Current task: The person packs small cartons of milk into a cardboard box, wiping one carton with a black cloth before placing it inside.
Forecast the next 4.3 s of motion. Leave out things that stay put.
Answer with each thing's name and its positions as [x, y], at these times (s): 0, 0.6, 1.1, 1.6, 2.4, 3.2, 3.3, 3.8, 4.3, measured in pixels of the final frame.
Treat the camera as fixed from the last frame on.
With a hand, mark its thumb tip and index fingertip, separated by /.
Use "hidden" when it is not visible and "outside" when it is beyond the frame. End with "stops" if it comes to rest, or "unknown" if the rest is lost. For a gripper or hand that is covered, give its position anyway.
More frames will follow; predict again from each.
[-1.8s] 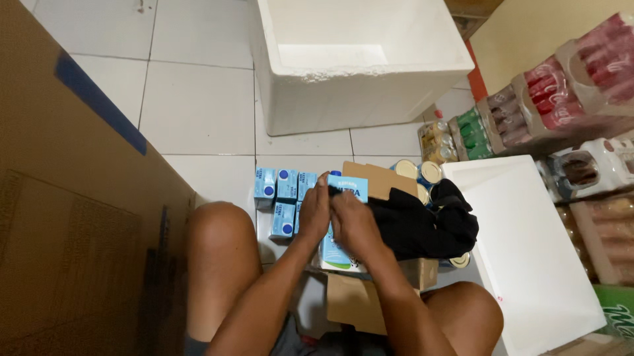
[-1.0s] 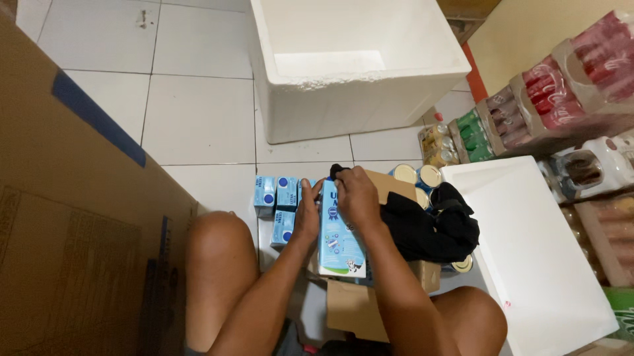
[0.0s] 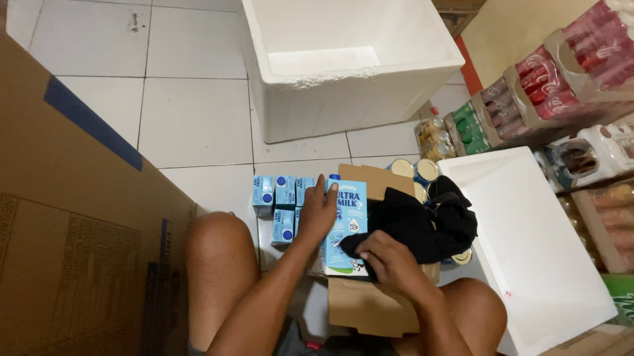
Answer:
light blue Ultra Milk carton: [346, 226] [343, 226] [345, 228] [344, 230] [356, 219] [335, 216] [339, 216] [337, 216] [343, 216]
black cloth: [416, 223] [417, 225] [429, 224] [422, 228] [436, 224] [432, 221] [432, 220] [414, 224] [435, 223]
left hand: [334, 185]/[321, 175] [331, 186]/[320, 176] [331, 185]/[318, 180] [331, 188]/[319, 180] [347, 190]/[334, 177] [326, 179]/[327, 176] [328, 179]/[329, 174] [312, 177]/[329, 172] [324, 181]/[333, 171]
right hand: [363, 255]/[356, 255] [366, 256]/[358, 256] [361, 177]/[357, 173] [365, 251]/[364, 251] [378, 218]/[380, 213] [344, 205]/[342, 197] [348, 185]/[347, 181] [331, 240]/[335, 241] [344, 174]/[345, 171]

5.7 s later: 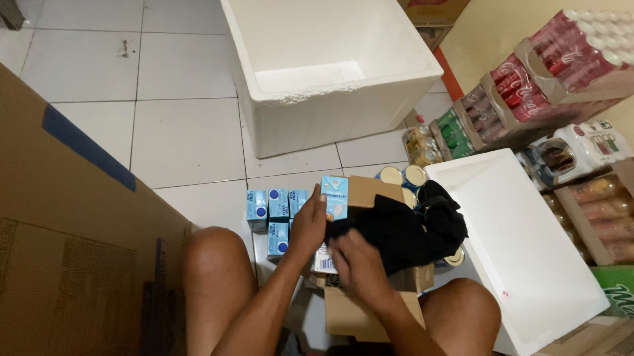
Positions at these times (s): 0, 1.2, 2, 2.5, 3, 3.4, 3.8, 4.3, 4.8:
left hand: [322, 195]/[317, 183] [338, 219]/[328, 192] [363, 234]/[330, 194] [339, 226]/[318, 188] [335, 221]/[320, 185] [314, 219]/[310, 191] [312, 207]/[306, 190] [326, 211]/[313, 190] [328, 212]/[316, 187]
right hand: [330, 250]/[331, 249] [343, 260]/[342, 256] [346, 217]/[344, 213] [346, 248]/[354, 235] [351, 243]/[351, 234] [328, 249]/[331, 235] [331, 238]/[317, 226] [334, 225]/[327, 212] [347, 214]/[334, 200]

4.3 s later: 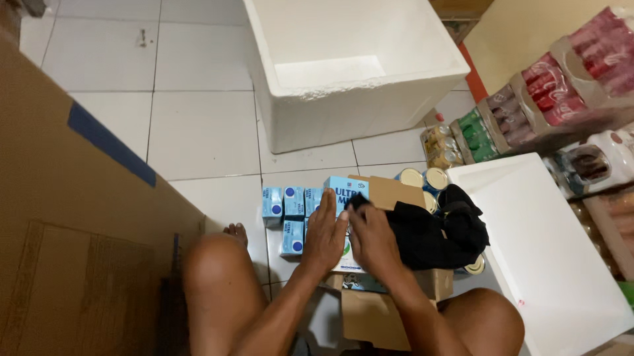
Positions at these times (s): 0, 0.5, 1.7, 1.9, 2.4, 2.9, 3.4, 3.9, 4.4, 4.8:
black cloth: [434, 230] [434, 234] [434, 231] [420, 233] [430, 234] [417, 238] [437, 234] [424, 238] [435, 234] [426, 238]
left hand: [347, 214]/[333, 190] [349, 215]/[337, 188] [346, 212]/[328, 185] [341, 213]/[322, 189] [340, 208]/[330, 186] [336, 209]/[328, 187] [340, 213]/[325, 187] [339, 214]/[325, 188] [336, 213]/[324, 189] [334, 213]/[320, 190]
right hand: [354, 227]/[346, 214] [366, 216]/[354, 201] [344, 195]/[335, 180] [339, 234]/[334, 233] [366, 241]/[352, 235] [354, 275]/[336, 261] [359, 194]/[353, 184] [348, 262]/[353, 233] [359, 196]/[356, 176] [358, 252]/[356, 228]

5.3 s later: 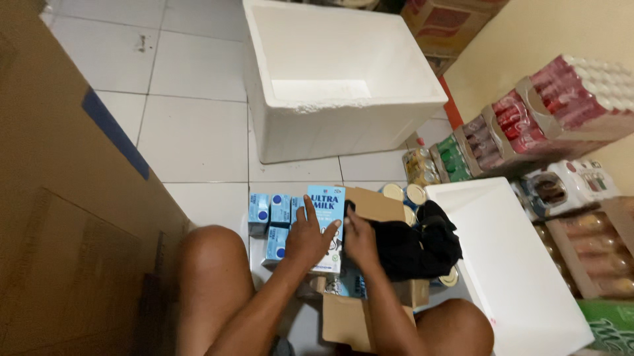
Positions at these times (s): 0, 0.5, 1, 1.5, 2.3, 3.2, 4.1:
light blue Ultra Milk carton: [325, 227] [321, 228] [324, 222] [327, 217] [325, 219] [325, 220] [334, 208]
left hand: [337, 222]/[306, 196] [327, 211]/[307, 216] [310, 202]/[319, 220] [312, 201]/[328, 217] [310, 202]/[323, 218] [309, 204]/[321, 220] [334, 200]/[300, 182]
right hand: [347, 220]/[345, 207] [348, 262]/[345, 247] [353, 255]/[363, 231] [356, 263]/[352, 233] [358, 243]/[361, 226] [346, 261]/[337, 244] [394, 237]/[396, 218]

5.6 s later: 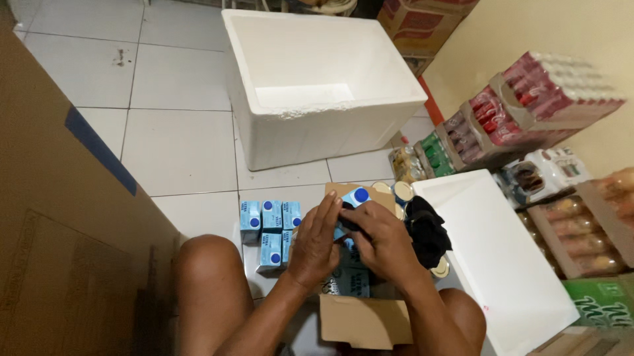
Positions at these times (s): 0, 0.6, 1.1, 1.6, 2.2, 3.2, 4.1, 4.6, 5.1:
black cloth: [420, 235] [428, 230] [435, 234] [424, 235] [437, 233] [428, 234] [432, 237] [430, 234] [435, 231]
left hand: [332, 236]/[340, 200] [338, 234]/[334, 194] [337, 233]/[329, 190] [339, 233]/[340, 194] [339, 218]/[335, 177] [340, 228]/[345, 198] [330, 225]/[327, 193] [327, 228]/[327, 199] [327, 228]/[331, 201]
right hand: [354, 225]/[340, 212] [349, 215]/[338, 207] [344, 219]/[334, 210] [378, 204]/[373, 192] [352, 187]/[343, 172] [361, 181]/[352, 173] [359, 194]/[354, 181] [340, 175]/[332, 170] [331, 185]/[317, 182]

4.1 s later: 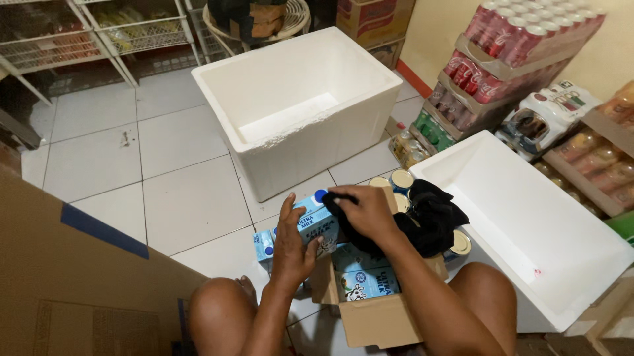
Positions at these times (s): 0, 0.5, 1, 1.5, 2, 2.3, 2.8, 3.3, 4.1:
black cloth: [418, 220] [421, 216] [423, 213] [417, 216] [416, 219] [419, 220] [419, 222] [415, 224] [405, 226]
left hand: [319, 236]/[306, 207] [319, 239]/[307, 213] [319, 240]/[311, 213] [319, 237]/[310, 211] [320, 239]/[306, 210] [318, 239]/[306, 214] [317, 241]/[304, 216] [317, 242]/[300, 212] [316, 241]/[281, 204]
right hand: [338, 198]/[329, 188] [318, 186]/[310, 183] [310, 198]/[297, 199] [345, 187]/[337, 176] [328, 213]/[317, 207] [332, 198]/[326, 188] [345, 211]/[343, 207] [340, 235]/[336, 232] [389, 225]/[385, 221]

